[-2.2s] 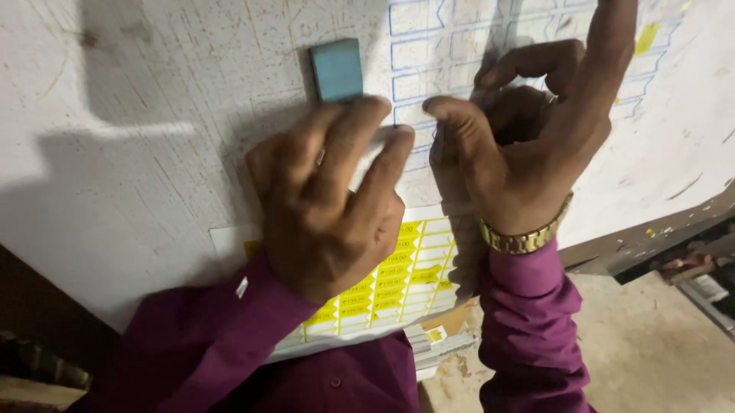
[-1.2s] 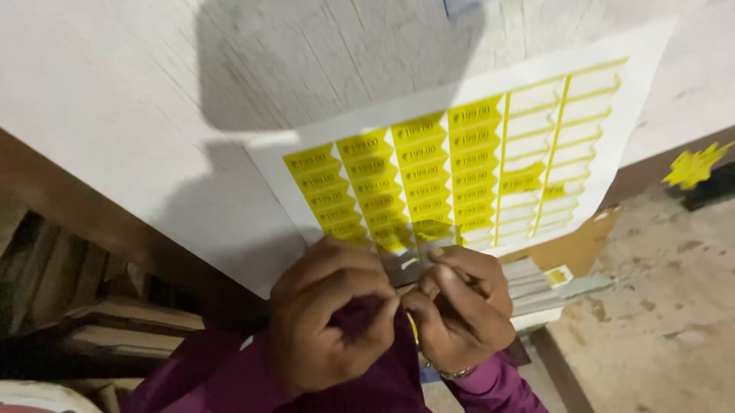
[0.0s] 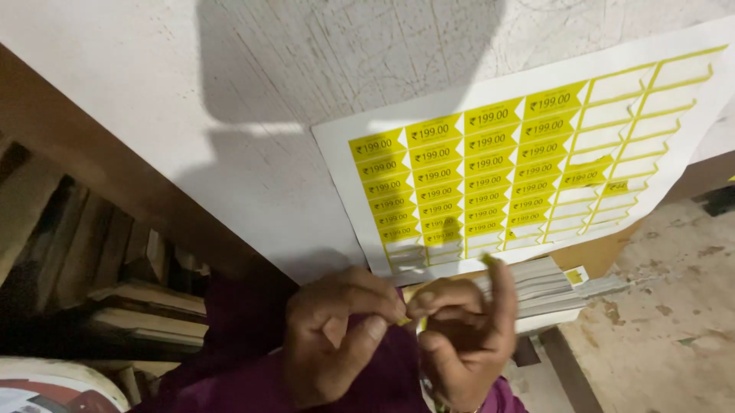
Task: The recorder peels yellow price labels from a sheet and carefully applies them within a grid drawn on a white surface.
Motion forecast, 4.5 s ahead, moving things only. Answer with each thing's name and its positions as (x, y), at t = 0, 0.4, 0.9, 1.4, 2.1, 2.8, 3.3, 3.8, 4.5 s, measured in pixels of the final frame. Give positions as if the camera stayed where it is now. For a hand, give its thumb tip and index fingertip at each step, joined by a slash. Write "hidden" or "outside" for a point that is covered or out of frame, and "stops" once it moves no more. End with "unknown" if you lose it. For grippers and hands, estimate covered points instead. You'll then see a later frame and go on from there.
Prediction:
yellow price label: (487, 260) (469, 271) (534, 232) (643, 167) (634, 57) outside hidden outside outside
left hand: (382, 323)/(399, 317) (361, 317)/(358, 290) (367, 290)/(359, 276) (387, 215)/(408, 211) (404, 201)/(436, 171) (393, 148)/(412, 109) outside outside outside
right hand: (428, 338)/(502, 266) (399, 320)/(475, 266) (376, 296)/(480, 283) (499, 235)/(668, 192) (466, 191)/(670, 85) (605, 86)/outside outside outside outside

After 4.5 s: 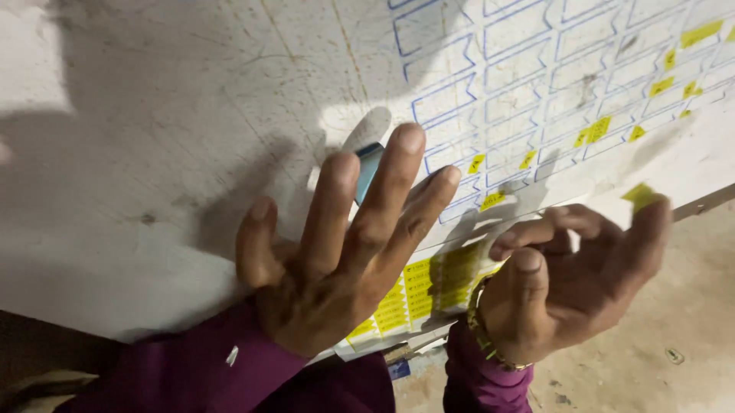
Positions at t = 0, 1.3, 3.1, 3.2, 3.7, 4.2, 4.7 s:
sheet of yellow price labels: (431, 287) (431, 287) (431, 287) (444, 298) (423, 277) (426, 260) (431, 272)
yellow price label: (641, 196) (602, 171) hidden hidden hidden hidden hidden
left hand: (390, 224)/(408, 174) (415, 224)/(418, 171) (338, 309)/(349, 305) (352, 326)/(365, 315) (385, 342)/(397, 326) (379, 354)/(380, 342) (382, 351)/(376, 345)
right hand: (534, 245)/(660, 218) (523, 214)/(620, 179) (595, 275)/(586, 258) (571, 295)/(563, 270) (449, 378)/(451, 332) (392, 341)/(394, 311) (392, 346)/(400, 306)

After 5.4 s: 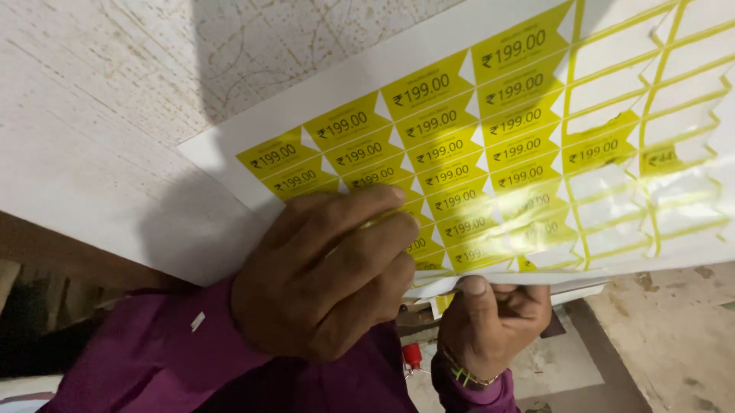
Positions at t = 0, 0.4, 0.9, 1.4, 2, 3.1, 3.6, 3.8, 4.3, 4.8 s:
sheet of yellow price labels: (488, 161) (489, 152) (488, 144) (485, 144) (493, 144) (488, 138) (505, 145) stops
yellow price label: hidden hidden hidden hidden (437, 243) (447, 240) (431, 338) (407, 340) (403, 324) (382, 329)
left hand: (403, 273)/(395, 259) (402, 271)/(392, 254) (411, 252)/(406, 239) (422, 279)/(426, 243) (404, 250)/(400, 222) (404, 284)/(401, 257) (381, 378)/(385, 391) (371, 354)/(392, 390) (388, 331)/(374, 318) (376, 344)/(359, 342)
right hand: (479, 278)/(500, 257) (504, 258)/(628, 256) (467, 234)/(496, 224) (434, 245)/(438, 243) (430, 244)/(440, 251) (475, 233)/(586, 223) (443, 350)/(449, 293) (429, 342)/(462, 307) (416, 341)/(448, 315) (382, 331)/(404, 316)

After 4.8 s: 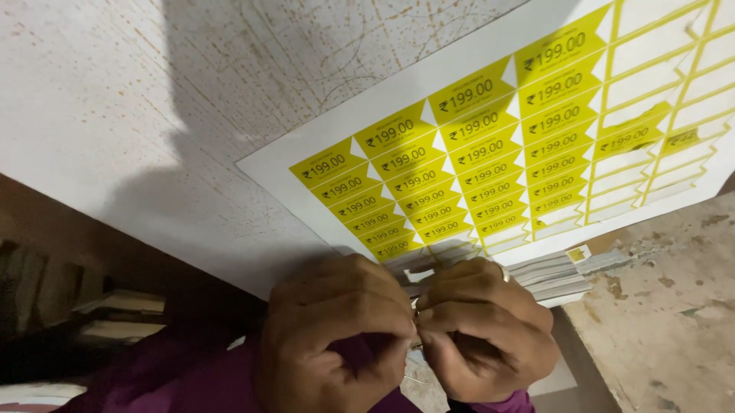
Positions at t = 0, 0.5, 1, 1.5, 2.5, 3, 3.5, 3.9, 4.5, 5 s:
yellow price label: (416, 312) (557, 340) (509, 320) (710, 188) hidden hidden hidden hidden hidden hidden
small torn yellow label piece: hidden hidden hidden (528, 264) outside outside outside outside outside outside
left hand: (412, 324)/(404, 320) (374, 326)/(393, 297) (370, 301)/(378, 298) (391, 213)/(411, 160) unknown
right hand: (413, 315)/(430, 303) (478, 360)/(516, 370) (410, 337)/(533, 326) (575, 262)/outside unknown

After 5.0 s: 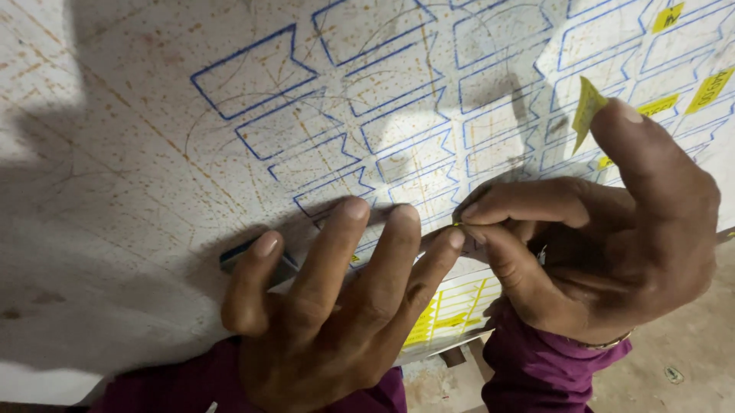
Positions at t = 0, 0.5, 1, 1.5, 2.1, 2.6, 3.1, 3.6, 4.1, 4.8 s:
yellow price label: (588, 110) (622, 112) (621, 92) (708, 102) hidden hidden hidden (563, 374) (607, 249) (613, 205)
left hand: (422, 265)/(435, 228) (423, 273)/(403, 221) (422, 269)/(404, 218) (416, 270)/(421, 262) outside outside outside (343, 369)/(361, 377) (338, 323)/(357, 312) (355, 324)/(373, 295)
right hand: (486, 224)/(621, 136) (497, 231)/(650, 130) (482, 206)/(675, 119) (477, 247)/(706, 195) (426, 407)/(442, 391) outside (386, 375)/(463, 390) (427, 377)/(537, 409) (469, 323)/(632, 273) (455, 275)/(655, 206)

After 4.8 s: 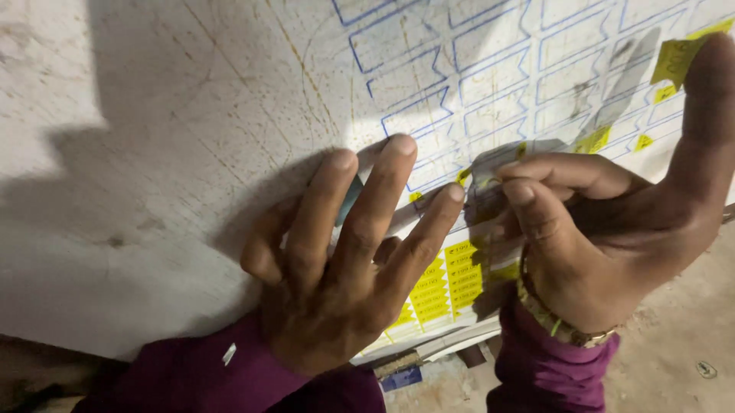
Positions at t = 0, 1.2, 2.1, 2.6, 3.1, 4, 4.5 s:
sheet of yellow price labels: (446, 285) (446, 285) (446, 285) (440, 287) (427, 267) (431, 231) (428, 214)
yellow price label: (676, 62) (634, 92) hidden hidden hidden hidden hidden
left hand: (423, 227)/(445, 187) (398, 203)/(466, 169) (384, 274)/(428, 272) (369, 324)/(383, 319) (374, 311)/(370, 304) (374, 309)/(378, 290) (375, 318)/(384, 291)
right hand: (522, 165)/(712, 70) (547, 158)/(684, 87) (524, 324)/(564, 319) (600, 271)/(592, 268) (574, 296)/(602, 289) (503, 307)/(526, 297) (489, 303)/(502, 268)

